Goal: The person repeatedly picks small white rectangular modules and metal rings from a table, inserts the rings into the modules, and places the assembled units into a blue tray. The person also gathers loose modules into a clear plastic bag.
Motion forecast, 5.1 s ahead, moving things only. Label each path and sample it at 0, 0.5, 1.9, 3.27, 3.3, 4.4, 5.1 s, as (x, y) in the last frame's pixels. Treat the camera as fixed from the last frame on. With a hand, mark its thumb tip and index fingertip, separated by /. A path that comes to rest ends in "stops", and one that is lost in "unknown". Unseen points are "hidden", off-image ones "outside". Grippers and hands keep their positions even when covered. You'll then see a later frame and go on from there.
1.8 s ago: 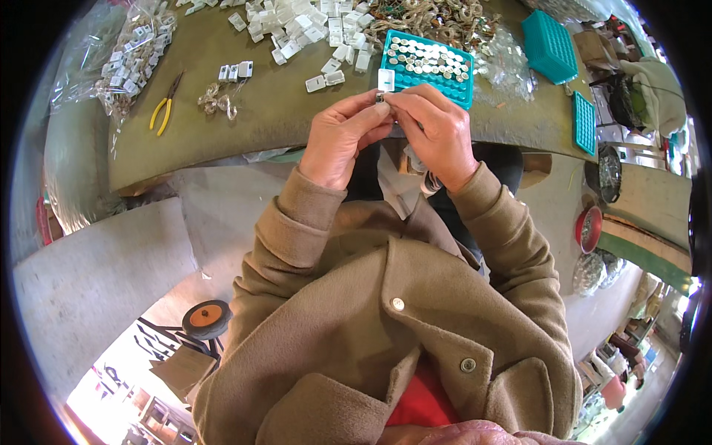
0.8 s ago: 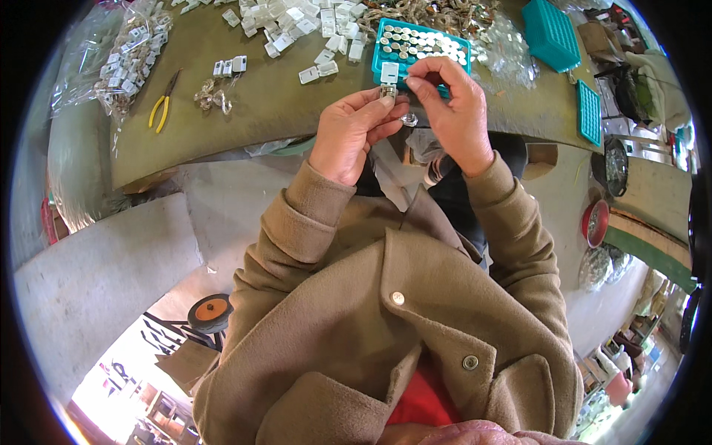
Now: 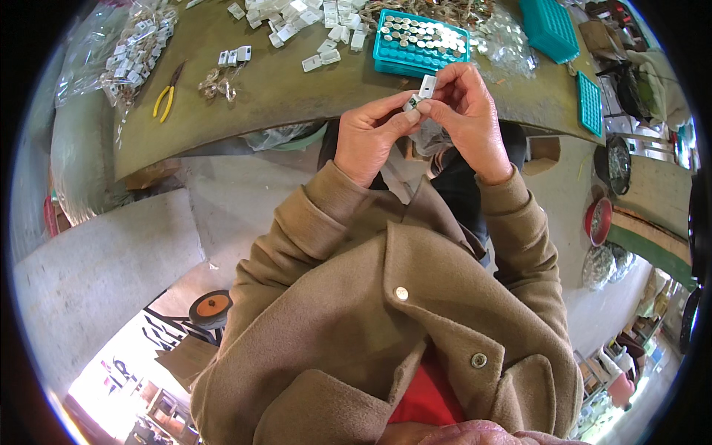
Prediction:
white battery case with LED string: (423, 92) (420, 102) (441, 125) (405, 116) (405, 116) (238, 69) (236, 67)
left hand: (411, 114)/(414, 93) (397, 105)/(413, 103) (439, 119)/(450, 129) (396, 105)/(405, 118) (394, 105)/(403, 118) (246, 68)/(234, 59) (335, 34)/outside
right hand: (422, 99)/(430, 85) (422, 96)/(401, 100) (475, 124)/(489, 103) (423, 115)/(418, 110) (422, 116)/(416, 110) outside outside

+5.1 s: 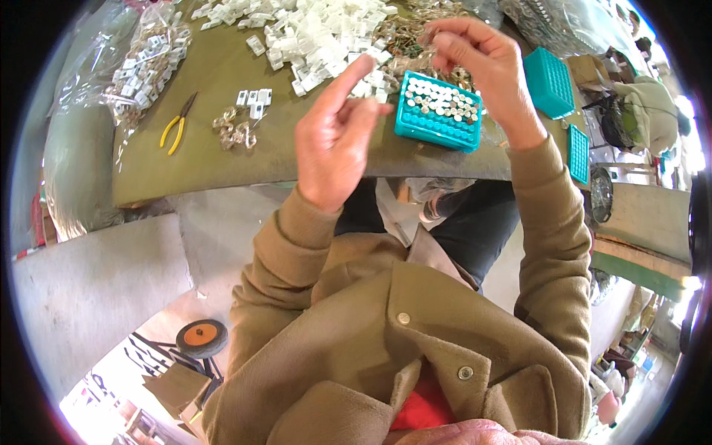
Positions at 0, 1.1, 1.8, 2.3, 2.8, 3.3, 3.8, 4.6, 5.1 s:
white hinged battery case: (344, 117) (344, 117) (327, 112) (377, 146) (392, 132) (412, 126) (411, 135) (381, 138) (407, 134)
coiled LED string with circuit board: (429, 47) (415, 149) (411, 177) (416, 190) (406, 185) (418, 181) (414, 182) (421, 189) (428, 176)
left hand: (374, 103)/(360, 57) (400, 162)/(399, 159) (338, 113)/(328, 97) (390, 160)/(383, 133) (388, 148)/(384, 127) (397, 141)/(399, 118) (404, 148)/(399, 131) (368, 139)/(383, 129) (399, 141)/(407, 140)
right hand: (441, 39)/(427, 32) (424, 150)/(424, 148) (408, 156)/(415, 158) (404, 159)/(408, 161) (403, 152)/(401, 155) (421, 149)/(417, 148) (412, 155)/(411, 154) (417, 162)/(425, 157) (462, 152)/(464, 147)

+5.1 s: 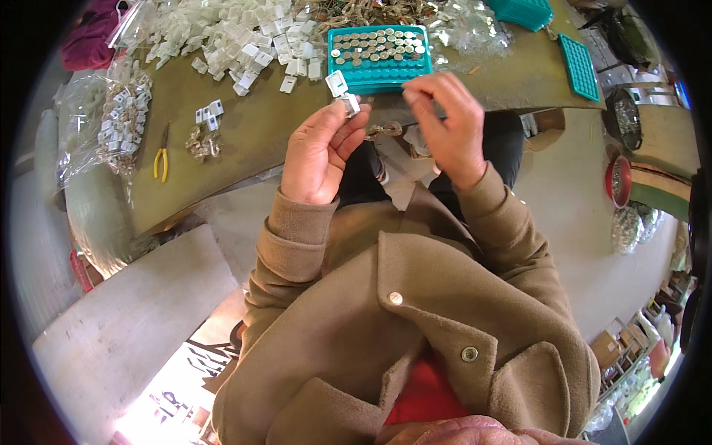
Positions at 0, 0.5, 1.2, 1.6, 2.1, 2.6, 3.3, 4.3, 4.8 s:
white hinged battery case: (344, 95) (377, 108) (382, 86) (384, 86) (379, 89) (344, 90) (355, 90) (385, 101) (385, 117)
coiled LED string with circuit board: (385, 130) (411, 143) (414, 138) (415, 136) (408, 140) (384, 134) (394, 145) (408, 150) (404, 150)
silver button battery: hidden (417, 47) (410, 53) (393, 88) (378, 98) hidden hidden hidden hidden
silver button battery: hidden hidden hidden hidden hidden (348, 55) (360, 98) hidden hidden
left hand: (337, 104)/(352, 100) (379, 119)/(384, 116) (381, 101)/(390, 92) (384, 101)/(391, 92) (381, 107)/(385, 95) (342, 98)/(353, 100) (358, 106)/(366, 97) (370, 113)/(386, 103) (366, 114)/(378, 113)
right hand: (413, 93)/(412, 87) (426, 54)/(423, 44) (420, 59)/(417, 51) (401, 93)/(405, 80) (398, 103)/(389, 97) (366, 57)/(358, 54) (369, 92)/(367, 86) (385, 91)/(384, 101) (390, 113)/(368, 106)

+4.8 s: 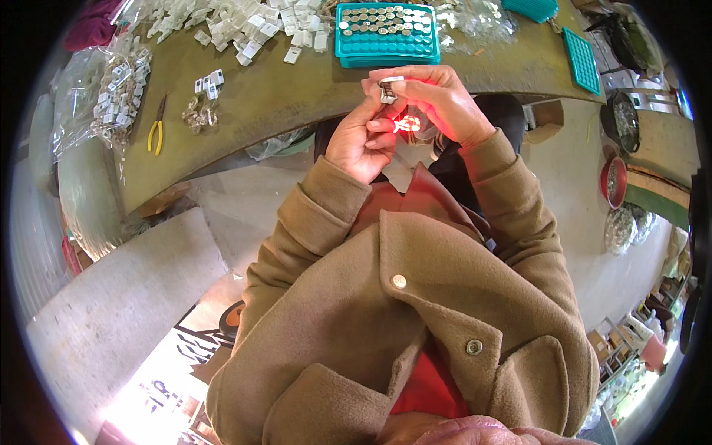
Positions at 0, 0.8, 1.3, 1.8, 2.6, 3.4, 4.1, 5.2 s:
white hinged battery case: (389, 89) (423, 107) (435, 120) (429, 116) (403, 91) (395, 89) (409, 91) (374, 74)
coiled LED string with circuit board: (407, 123) (431, 123) (426, 141) (420, 160) (409, 140) (401, 136) (409, 139) (368, 113)
left hand: (370, 86)/(381, 87) (419, 110)/(429, 108) (436, 116)/(442, 123) (420, 110)/(435, 119) (380, 81)/(405, 96) (377, 82)/(394, 88) (393, 84)/(415, 92) (365, 66)/(375, 69)
right hand: (395, 85)/(373, 79) (447, 105)/(451, 71) (446, 85)/(454, 62) (457, 98)/(460, 88) (431, 80)/(417, 69) (438, 74)/(434, 69) (423, 89)/(420, 83) (401, 50)/(398, 46)

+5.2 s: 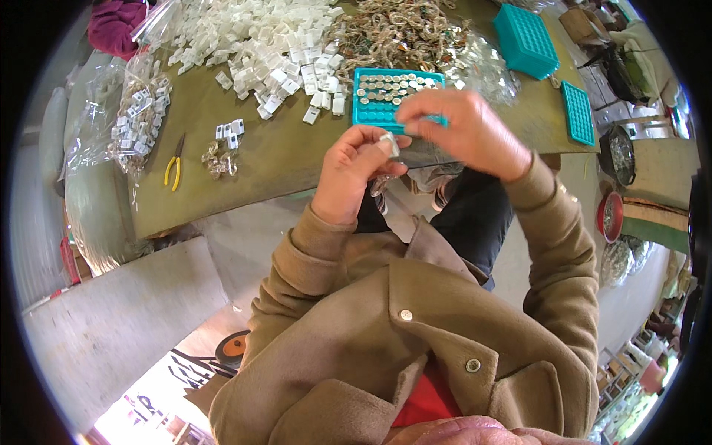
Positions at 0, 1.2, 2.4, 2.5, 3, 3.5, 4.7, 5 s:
white hinged battery case: (388, 145) (329, 174) hidden hidden hidden hidden hidden hidden
coiled LED string with circuit board: (380, 181) (349, 198) hidden hidden hidden hidden hidden (290, 168)
coiled LED string with circuit board: hidden (348, 56) (314, 99) (308, 98) (282, 90) (301, 104) (310, 109) (300, 107)
left hand: (381, 137)/(389, 139) (327, 147)/(339, 145) (307, 106)/(305, 101) (301, 103)/(299, 97) (281, 97)/(281, 94) (291, 116)/(289, 107) (299, 119)/(291, 112) (279, 112)/(282, 104)
right hand: (414, 126)/(412, 122) (344, 43)/(349, 41) (319, 92)/(309, 79) (307, 89)/(305, 77) (279, 91)/(283, 86) (301, 69)/(304, 70) (293, 84)/(300, 78) (293, 89)/(298, 81)

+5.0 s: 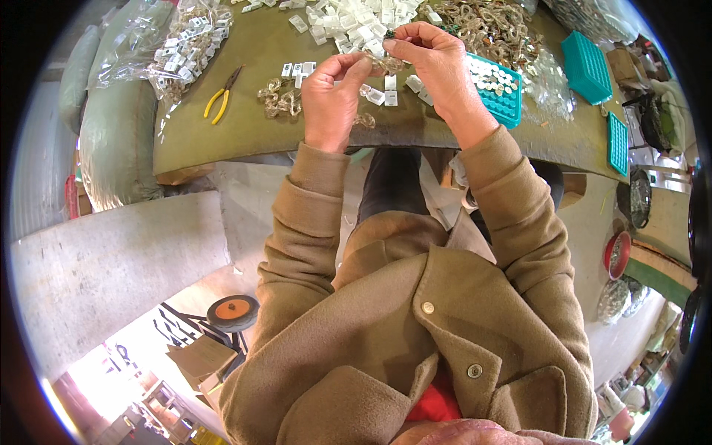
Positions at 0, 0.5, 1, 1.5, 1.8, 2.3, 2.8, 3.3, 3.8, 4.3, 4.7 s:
coiled LED string with circuit board: (364, 120) (364, 138) (377, 138) (368, 136) (367, 144) hidden hidden hidden (405, 147) hidden hidden
coiled LED string with circuit board: (389, 63) (404, 68) (409, 76) (438, 119) (444, 145) (439, 158) (418, 131) (437, 158) (445, 164) stops
coiled LED string with circuit board: (369, 60) (394, 86) (379, 54) (410, 76) (397, 80) (373, 85) stops
white hinged battery case: (381, 95) (381, 95) (381, 95) (381, 95) (378, 95) (374, 94) (356, 101) (418, 104) (425, 104) (444, 108) (440, 112)
left hand: (369, 61)/(371, 56) (383, 88)/(387, 86) (355, 65)/(364, 60) (380, 78)/(383, 74) (391, 85)/(389, 86) (377, 99)/(355, 109) (349, 108)/(339, 118) (404, 122)/(404, 103) (406, 117)/(408, 97) (418, 117)/(413, 92) (421, 114)/(416, 107)
right hand: (387, 44)/(391, 39) (411, 48)/(412, 44) (403, 59)/(402, 55) (457, 93)/(459, 97) (451, 119)/(453, 119) (427, 135)/(428, 133) (414, 133)/(416, 131) (417, 112)/(419, 111) (433, 114)/(434, 115) (430, 119)/(430, 120) (431, 126)/(427, 113)

